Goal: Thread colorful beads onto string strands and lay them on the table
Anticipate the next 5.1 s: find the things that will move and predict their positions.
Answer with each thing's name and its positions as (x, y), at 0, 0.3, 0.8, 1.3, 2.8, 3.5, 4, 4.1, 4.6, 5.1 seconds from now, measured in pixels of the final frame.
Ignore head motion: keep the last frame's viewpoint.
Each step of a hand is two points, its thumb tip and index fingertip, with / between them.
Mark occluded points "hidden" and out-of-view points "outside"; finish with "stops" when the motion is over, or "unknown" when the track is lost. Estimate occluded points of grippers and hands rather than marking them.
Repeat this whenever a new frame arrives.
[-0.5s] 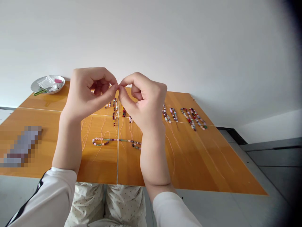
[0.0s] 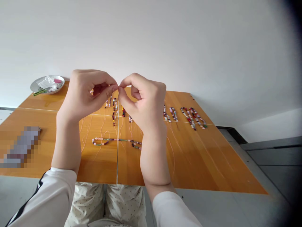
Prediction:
thin pink string: (118, 87) (116, 86) (120, 87) (118, 89) (122, 83) (124, 85) (127, 81) (127, 79) (125, 74) (123, 83)
left hand: (114, 89)/(115, 95) (118, 87)/(114, 94) (121, 93)/(116, 98) (121, 93)/(115, 97) (126, 88)/(123, 87) (121, 84)/(120, 91) (121, 80)/(120, 87) (122, 76)/(118, 86) (109, 75)/(103, 84) (107, 66)/(99, 80)
right hand: (120, 88)/(122, 95) (119, 87)/(118, 94) (117, 83)/(116, 92) (122, 82)/(119, 94) (123, 76)/(122, 84) (124, 79)/(120, 79) (136, 71)/(131, 78) (140, 68)/(133, 77) (139, 70)/(129, 75) (146, 68)/(135, 77)

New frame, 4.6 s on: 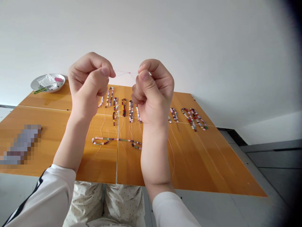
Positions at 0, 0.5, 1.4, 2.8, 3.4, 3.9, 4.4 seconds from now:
thin pink string: (127, 73) (125, 82) (127, 85) (132, 87) (137, 86) stops
left hand: (111, 73)/(104, 83) (109, 64)/(100, 79) (124, 69)/(101, 77) unknown
right hand: (142, 69)/(131, 74) (148, 67)/(137, 76) (144, 68)/(145, 98) (144, 68)/(135, 96) (145, 68)/(140, 92) (138, 74)/(146, 95) (137, 74)/(148, 96)

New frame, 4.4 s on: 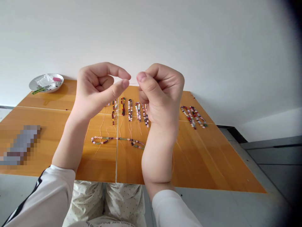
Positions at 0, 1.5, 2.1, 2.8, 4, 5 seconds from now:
thin pink string: (134, 83) (124, 85) (126, 85) (116, 86) (122, 84) (127, 67)
left hand: (133, 81)/(130, 84) (128, 87)/(96, 86) (128, 82)/(94, 84) (123, 78)/(89, 79) (131, 84)/(126, 78) (125, 66)/(126, 72)
right hand: (133, 71)/(145, 94) (126, 70)/(151, 101) (136, 65)/(153, 100) (115, 95)/(115, 90) (127, 68)/(122, 75) (135, 64)/(123, 66)

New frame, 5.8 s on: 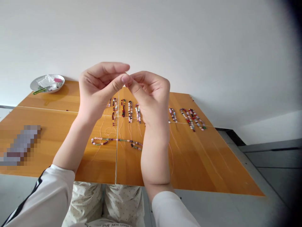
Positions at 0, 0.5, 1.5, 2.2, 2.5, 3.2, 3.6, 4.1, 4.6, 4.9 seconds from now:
thin pink string: (126, 81) (128, 82) (127, 83) (129, 85) (129, 89) (123, 76) (125, 78) (126, 81) stops
left hand: (131, 78)/(126, 69) (127, 81)/(124, 77) (127, 83)/(125, 82) (127, 84)/(128, 86) (129, 89)/(129, 87) (126, 73)/(122, 73) (128, 75)/(122, 74) (127, 83)/(120, 67) (127, 95)/(120, 77) (127, 95)/(118, 82)
right hand: (125, 78)/(121, 86) (126, 84)/(126, 92) (128, 87)/(126, 94) (127, 88)/(127, 95) (127, 91)/(127, 97) (125, 78)/(123, 80) (126, 78)/(125, 85) (128, 78)/(128, 88) (128, 81)/(129, 91) (126, 81)/(126, 84)

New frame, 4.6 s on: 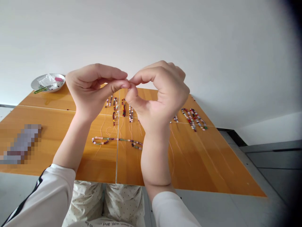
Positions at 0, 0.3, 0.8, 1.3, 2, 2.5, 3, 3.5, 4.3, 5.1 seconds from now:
left hand: (129, 94)/(122, 76) (129, 94)/(120, 81) (135, 98)/(131, 88) (133, 87)/(128, 87) (132, 83)/(124, 71) (132, 87)/(125, 76) (136, 87)/(127, 86) (135, 94)/(129, 87) (137, 86)/(126, 87) (133, 85)/(124, 85)
right hand: (130, 80)/(131, 90) (128, 80)/(127, 83) (129, 88)/(132, 95) (130, 81)/(133, 91) (135, 75)/(133, 81) (134, 80)/(131, 86) (141, 78)/(134, 85) (133, 85)/(134, 92) (135, 83)/(135, 90) (128, 87)/(127, 87)

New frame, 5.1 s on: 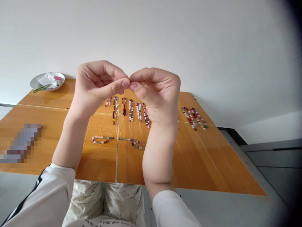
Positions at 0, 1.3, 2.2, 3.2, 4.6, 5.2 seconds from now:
thin pink string: (130, 81) (133, 80) (131, 79) (129, 75) (118, 71) (119, 82)
left hand: (133, 83)/(123, 83) (139, 89)/(131, 80) (137, 78)/(128, 83) (128, 72)/(124, 79) (121, 65)/(110, 72) (127, 75)/(119, 76)
right hand: (128, 85)/(126, 85) (135, 76)/(134, 83) (130, 75)/(131, 82) (133, 71)/(133, 76) (136, 71)/(134, 76) (127, 74)/(124, 98)

